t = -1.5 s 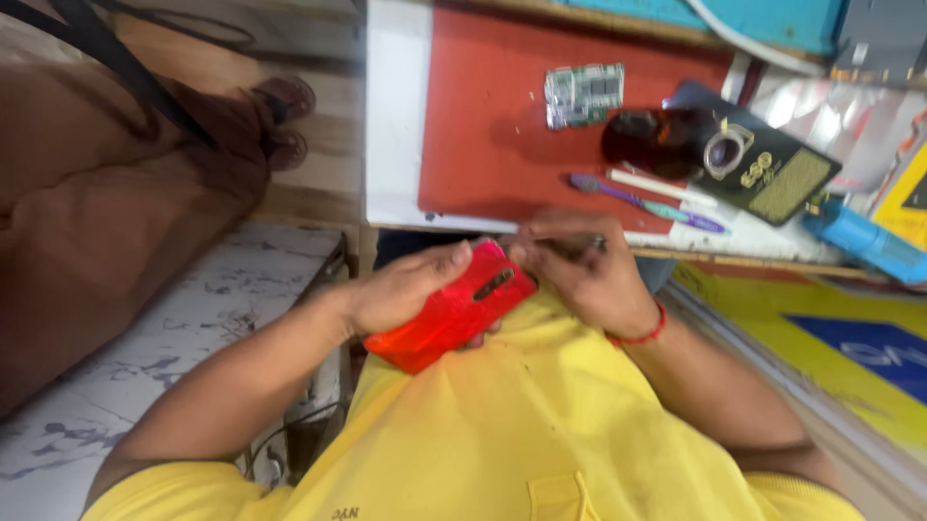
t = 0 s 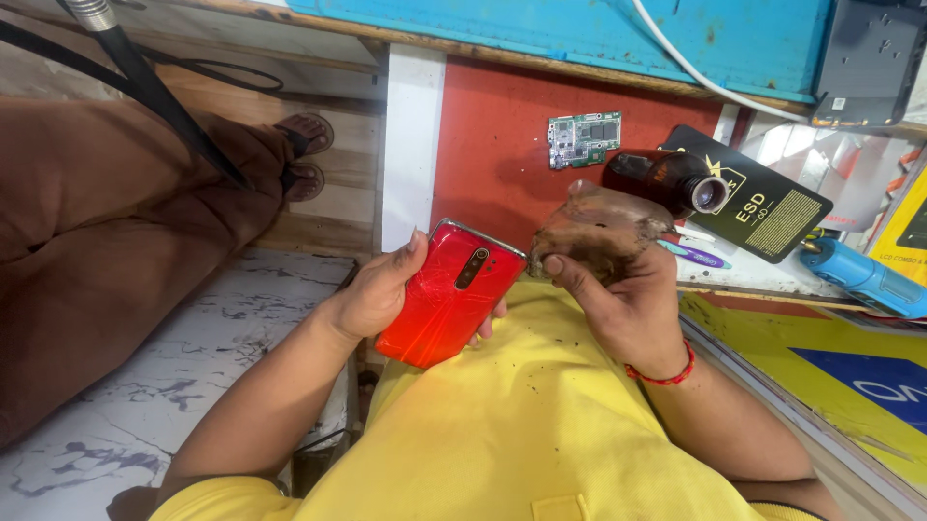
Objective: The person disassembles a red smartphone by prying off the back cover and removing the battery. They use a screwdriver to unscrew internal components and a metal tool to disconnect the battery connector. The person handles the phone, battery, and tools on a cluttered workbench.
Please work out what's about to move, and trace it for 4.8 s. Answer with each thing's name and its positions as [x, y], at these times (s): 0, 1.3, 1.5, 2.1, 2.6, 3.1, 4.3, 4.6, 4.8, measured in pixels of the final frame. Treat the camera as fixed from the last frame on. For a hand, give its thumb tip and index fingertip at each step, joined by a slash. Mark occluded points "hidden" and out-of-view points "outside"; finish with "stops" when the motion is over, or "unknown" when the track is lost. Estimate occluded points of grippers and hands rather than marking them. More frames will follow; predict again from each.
smartphone body: [452, 295] [441, 189] [448, 195] [479, 216] [484, 218] [485, 220] [487, 217] [488, 215] [497, 224]
red phone back cover: [450, 295] [443, 192] [449, 198] [484, 221] [490, 223] [491, 235] [495, 234] [496, 234] [501, 245]
clear plastic sheet: [597, 232] [483, 98] stops
left hand: [414, 231]/[497, 270] [350, 195]/[461, 133] [359, 195]/[465, 137] [438, 277]/[487, 183] [445, 279]/[493, 186] [425, 263]/[501, 193] [429, 257]/[500, 188] [430, 257]/[502, 188] [441, 271]/[510, 198]
right hand: [553, 266]/[552, 245] [488, 212]/[497, 185] [502, 202]/[507, 201] [490, 255]/[526, 159] [484, 253]/[536, 171] [533, 238]/[534, 213] [541, 231]/[542, 219] [543, 233]/[543, 221] [539, 250]/[550, 223]

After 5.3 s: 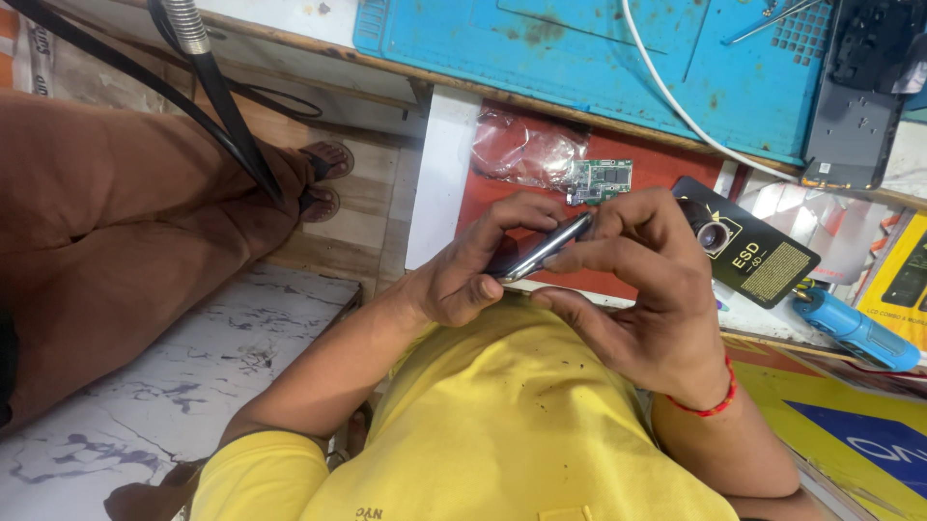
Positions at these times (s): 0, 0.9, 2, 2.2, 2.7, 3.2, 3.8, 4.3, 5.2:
smartphone body: [545, 247] [542, 256] [542, 257] [540, 257] [540, 258] [541, 260] [490, 289] [491, 338] [500, 265]
red phone back cover: hidden hidden hidden hidden hidden hidden [481, 281] [484, 331] [486, 242]
left hand: [489, 292]/[545, 221] [499, 298]/[552, 227] [496, 301]/[550, 227] [496, 298]/[551, 227] [495, 299]/[549, 226] [495, 298]/[549, 227] [458, 193]/[533, 235] [482, 229]/[555, 301] [484, 294]/[531, 172]
right hand: [542, 301]/[559, 260] [548, 297]/[557, 270] [549, 304]/[558, 276] [549, 303]/[557, 279] [550, 305]/[557, 280] [551, 304]/[559, 279] [572, 275]/[554, 222] [558, 343]/[555, 296] [534, 261]/[558, 198]

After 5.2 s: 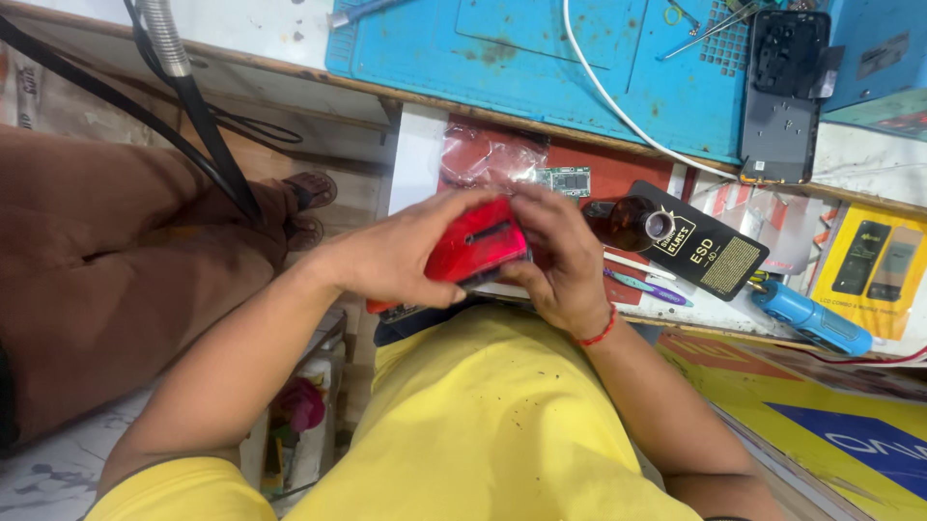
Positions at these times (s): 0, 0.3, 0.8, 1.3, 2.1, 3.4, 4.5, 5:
smartphone body: [471, 272] [474, 266] [476, 265] [478, 260] [473, 263] [469, 262] [481, 258] [482, 256]
left hand: [458, 302]/[494, 185] [464, 270]/[486, 181] [463, 263]/[492, 187] [465, 256]/[484, 182] [468, 256]/[485, 183] [464, 253]/[487, 184] stops
right hand: [502, 266]/[519, 206] [508, 244]/[522, 187] [502, 240]/[517, 183] [501, 233]/[521, 182] [504, 229]/[498, 193] [498, 235]/[504, 182] [512, 236]/[528, 178] [517, 235]/[529, 181]

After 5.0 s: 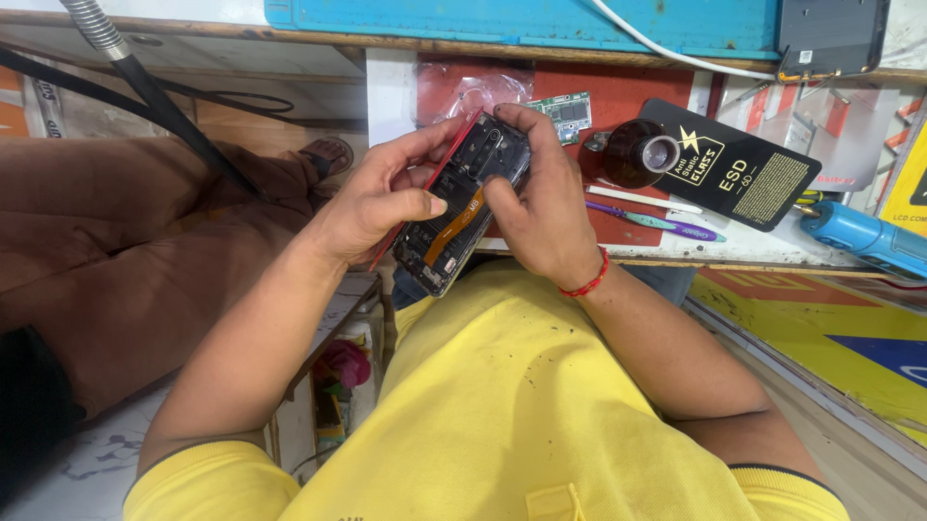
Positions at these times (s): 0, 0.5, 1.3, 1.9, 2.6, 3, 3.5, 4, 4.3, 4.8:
smartphone body: [463, 205] [464, 204] [464, 205] [464, 205] [463, 203] [462, 199] [462, 200] [464, 199] [464, 193] [465, 178]
red phone back cover: [427, 190] [426, 187] [418, 192] [419, 188] [417, 184] [414, 178] [406, 179] [395, 176] [389, 174] [387, 166]
left hand: [433, 205]/[465, 127] [430, 205]/[466, 129] [430, 204]/[470, 133] [428, 203]/[469, 134] [426, 198]/[468, 130] [422, 195]/[464, 130] [407, 189]/[455, 143] [386, 181]/[444, 138] [377, 179]/[434, 125] [363, 167]/[415, 129]
right hand: [500, 176]/[505, 111] [502, 175]/[506, 112] [502, 176]/[507, 112] [505, 177]/[505, 116] [531, 130]/[492, 112] [518, 132]/[489, 109] [519, 132]/[491, 109] [519, 129]/[490, 106] [519, 124]/[498, 90] [527, 101]/[487, 103]

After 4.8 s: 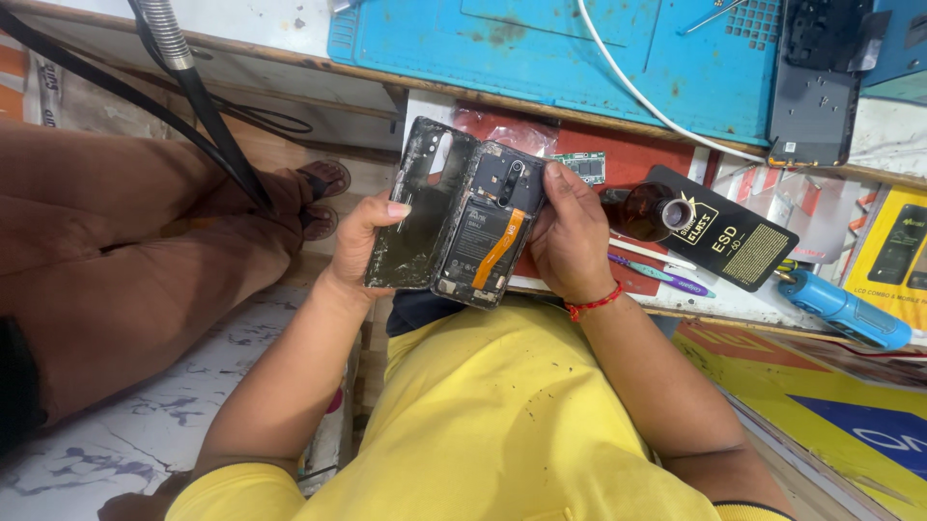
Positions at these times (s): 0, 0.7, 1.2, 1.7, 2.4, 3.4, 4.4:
smartphone body: [490, 224] [494, 231] [513, 279] [524, 308] [522, 331] [524, 330] [649, 143]
red phone back cover: [420, 205] [430, 225] [440, 290] [450, 312] [448, 336] [449, 337] [457, 99]
left hand: [399, 205]/[450, 175] [420, 232]/[446, 198] [452, 280]/[466, 260] [453, 255]/[468, 256] [452, 285]/[460, 284] [451, 288]/[459, 286] [451, 138]/[464, 114]
right hand: [556, 165]/[519, 161] [541, 171]/[517, 180] [543, 213]/[531, 195] [554, 246]/[536, 225] [549, 269]/[534, 250] [551, 271]/[535, 251] [708, 80]/outside

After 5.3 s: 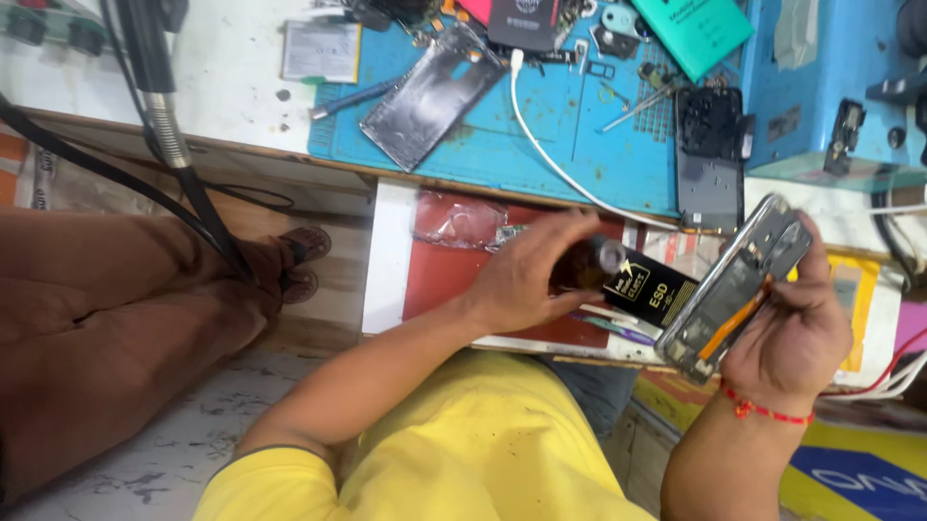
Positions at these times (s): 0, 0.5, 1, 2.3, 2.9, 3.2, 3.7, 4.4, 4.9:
smartphone body: [733, 287] [636, 301] [656, 298] [675, 223] [708, 294] [716, 320] [686, 314] [502, 253] [528, 239]
small green circuit board: [507, 237] [507, 237] [507, 237] [531, 252] [520, 242] [554, 230] [569, 135] [614, 140] hidden
right hand: [792, 281]/[797, 210] [681, 284]/[676, 220] [702, 284]/[696, 220] [724, 203]/[718, 135] [755, 282]/[744, 229] [762, 312]/[757, 261] [715, 296]/[709, 244] [506, 247]/[495, 226] [591, 337]/[600, 321]

